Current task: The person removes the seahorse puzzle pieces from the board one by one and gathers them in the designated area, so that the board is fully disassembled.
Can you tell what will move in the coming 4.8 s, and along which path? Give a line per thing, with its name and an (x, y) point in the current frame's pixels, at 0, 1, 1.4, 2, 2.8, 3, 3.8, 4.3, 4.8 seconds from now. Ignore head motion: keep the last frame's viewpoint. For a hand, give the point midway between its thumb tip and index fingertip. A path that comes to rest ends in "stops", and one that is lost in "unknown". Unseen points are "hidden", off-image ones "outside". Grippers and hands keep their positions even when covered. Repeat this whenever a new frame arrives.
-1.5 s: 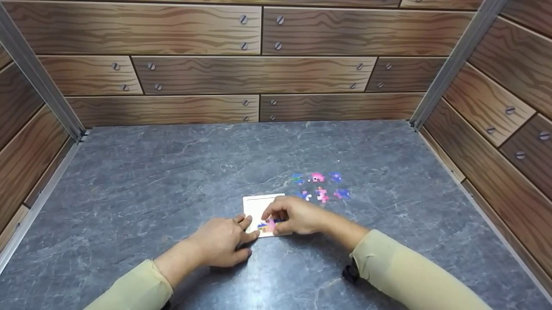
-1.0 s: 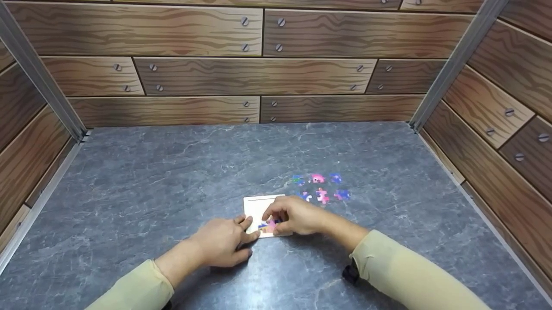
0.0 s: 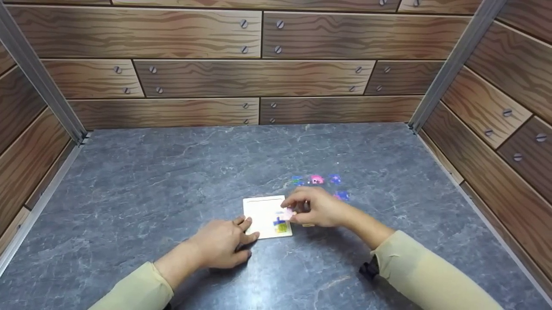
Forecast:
pink and orange puzzle piece: (287, 214) (323, 212) (327, 215) (329, 217) (329, 217) (329, 218) (328, 217) (328, 219) hidden
right hand: (295, 216) (330, 214) (333, 217) (334, 218) (335, 219) (335, 219) (334, 217) (321, 210) (296, 216)

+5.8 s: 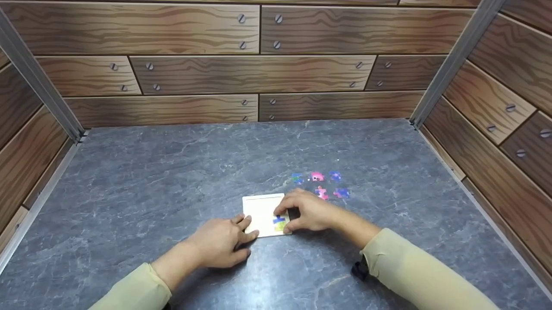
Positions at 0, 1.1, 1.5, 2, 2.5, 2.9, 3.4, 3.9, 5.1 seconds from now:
blue and yellow-green puzzle piece: (279, 224) (280, 224) (280, 224) (281, 224) (280, 223) (280, 224) (279, 223) (279, 223) (337, 206)
right hand: (287, 226) (288, 226) (287, 226) (288, 227) (287, 225) (289, 226) (289, 226) (289, 226) (342, 209)

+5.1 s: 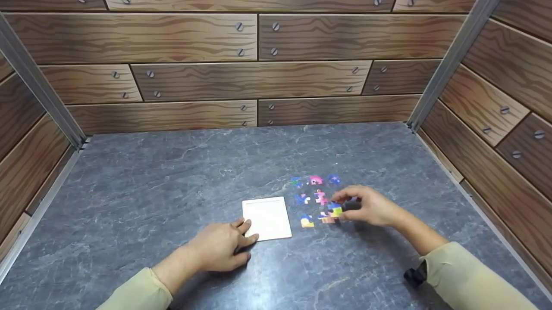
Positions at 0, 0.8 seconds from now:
blue and yellow-green puzzle piece: (336, 209) (347, 216)
right hand: (341, 212) (352, 218)

